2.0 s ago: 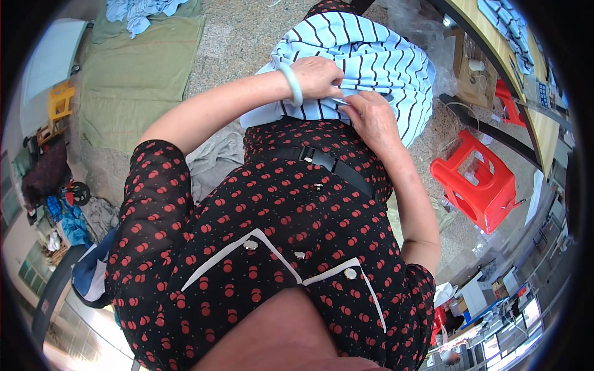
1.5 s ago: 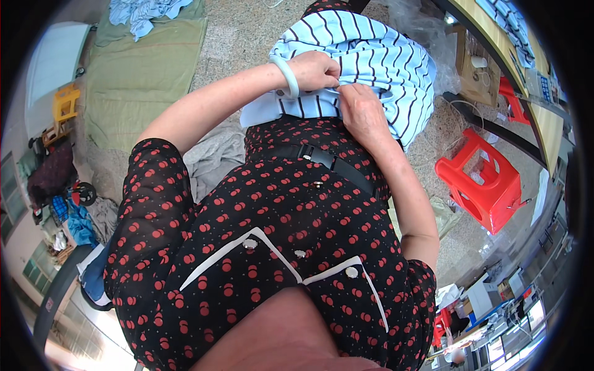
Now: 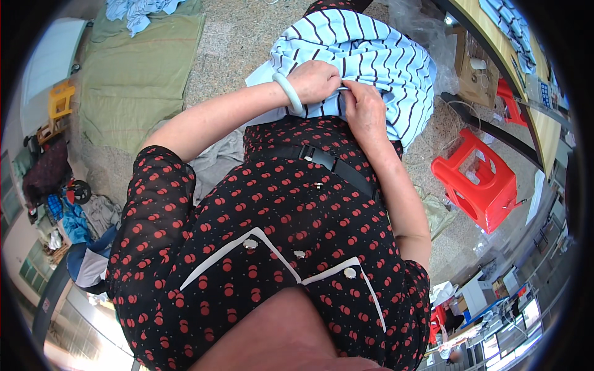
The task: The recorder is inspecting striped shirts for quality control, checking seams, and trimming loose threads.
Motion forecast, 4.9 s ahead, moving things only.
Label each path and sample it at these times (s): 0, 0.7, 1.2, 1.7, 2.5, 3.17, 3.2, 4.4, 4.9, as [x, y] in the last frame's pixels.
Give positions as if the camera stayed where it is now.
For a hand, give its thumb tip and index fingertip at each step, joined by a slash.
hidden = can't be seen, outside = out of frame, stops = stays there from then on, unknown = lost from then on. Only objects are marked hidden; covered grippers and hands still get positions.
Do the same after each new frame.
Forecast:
left hand: [341, 83]/[332, 84] [333, 86]/[326, 85] [330, 86]/[327, 84] [324, 84]/[324, 81] [309, 86]/[307, 85] [329, 99]/[327, 90] [328, 100]/[327, 91] [333, 86]/[326, 88] [336, 85]/[326, 90]
right hand: [348, 92]/[346, 84] [347, 90]/[345, 83] [348, 90]/[344, 85] [340, 90]/[339, 85] [330, 93]/[332, 89] [338, 115]/[339, 107] [337, 115]/[339, 109] [338, 100]/[336, 93] [341, 97]/[342, 90]

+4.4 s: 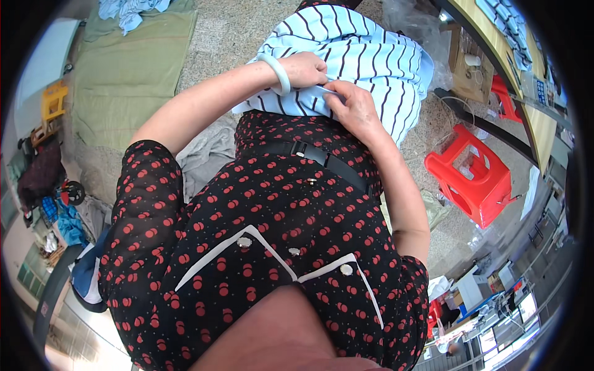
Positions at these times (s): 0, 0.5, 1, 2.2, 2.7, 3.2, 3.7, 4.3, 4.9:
left hand: [325, 81]/[318, 84] [327, 81]/[318, 85] [327, 86]/[318, 84] [317, 85]/[315, 83] [334, 88]/[331, 84] [344, 104]/[348, 97] [351, 97]/[350, 95] [352, 89]/[343, 94] [349, 95]/[342, 89]
right hand: [329, 96]/[328, 89] [332, 93]/[334, 86] [337, 89]/[337, 82] [334, 89]/[336, 84] [353, 106]/[350, 99] [358, 109]/[355, 102] [361, 108]/[360, 102] [364, 101]/[360, 95] [363, 101]/[358, 92]

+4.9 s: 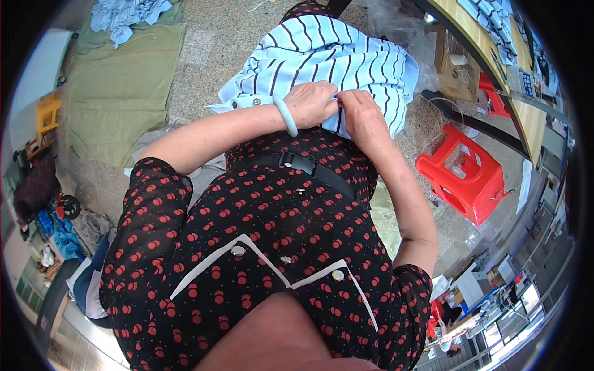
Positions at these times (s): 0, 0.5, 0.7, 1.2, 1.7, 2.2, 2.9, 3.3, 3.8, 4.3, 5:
left hand: [334, 103]/[328, 98] [330, 100]/[325, 99] [328, 100]/[325, 97] [326, 100]/[323, 97] [327, 97]/[320, 101] [328, 105]/[325, 103] [324, 105]/[320, 104] [321, 105]/[319, 108] stops
right hand: [348, 109]/[343, 101] [348, 109]/[340, 98] [347, 106]/[340, 96] [343, 104]/[340, 97] [343, 101]/[340, 90] [342, 100]/[338, 90] [337, 104]/[337, 92] [334, 105]/[337, 98] [332, 110]/[335, 96] [331, 110]/[333, 100] [330, 103]/[334, 88]

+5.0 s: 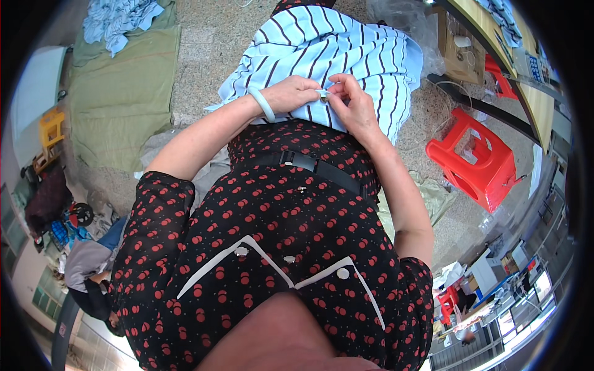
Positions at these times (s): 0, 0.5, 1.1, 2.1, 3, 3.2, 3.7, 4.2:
left hand: [319, 96]/[319, 102] [321, 94]/[324, 96] [353, 110]/[358, 77] unknown
right hand: [330, 96]/[333, 80] [347, 103]/[341, 76] [382, 104]/[373, 98] [452, 12]/[447, 11] unknown

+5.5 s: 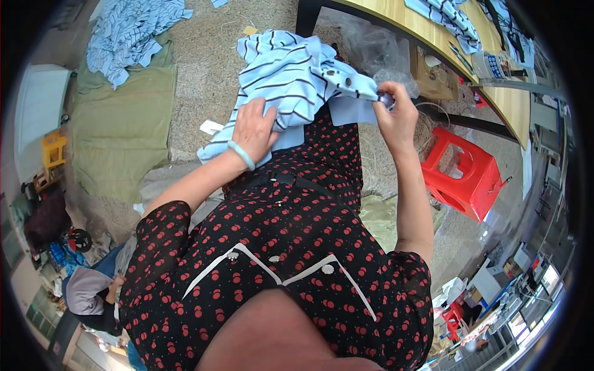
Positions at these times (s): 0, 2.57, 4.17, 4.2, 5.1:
light blue striped shirt: [288, 88] [360, 59] [287, 137] [288, 138] [303, 147]
metal thread snips: [461, 57] hidden hidden hidden [363, 140]

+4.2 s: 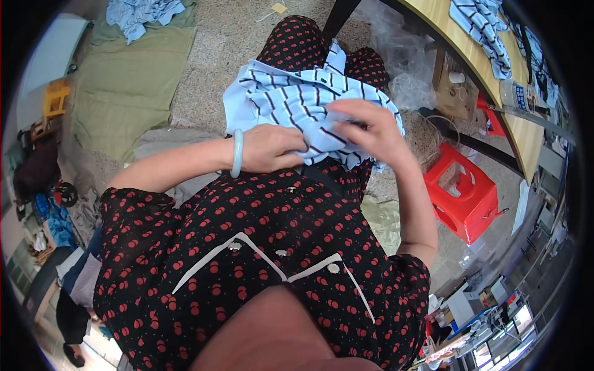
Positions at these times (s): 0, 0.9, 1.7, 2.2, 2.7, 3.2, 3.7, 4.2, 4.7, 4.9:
light blue striped shirt: [311, 111] [325, 123] [327, 125] [329, 126] [328, 125] [321, 119] stops
metal thread snips: hidden [389, 130] [369, 113] [362, 104] [363, 104] [385, 94] [351, 94] [356, 85] [351, 89] [349, 91]
left hand: [296, 150]/[302, 143] [328, 103]/[334, 108] [347, 86]/[346, 93] [347, 86]/[348, 91] [347, 87]/[348, 94] [330, 77]/[326, 88] [327, 71]/[331, 79] stops
right hand: [351, 119]/[347, 104] [384, 129]/[385, 117] [362, 118]/[369, 101] [353, 110]/[364, 98] [354, 110]/[366, 98] [367, 98]/[380, 76] [343, 102]/[356, 87] stops

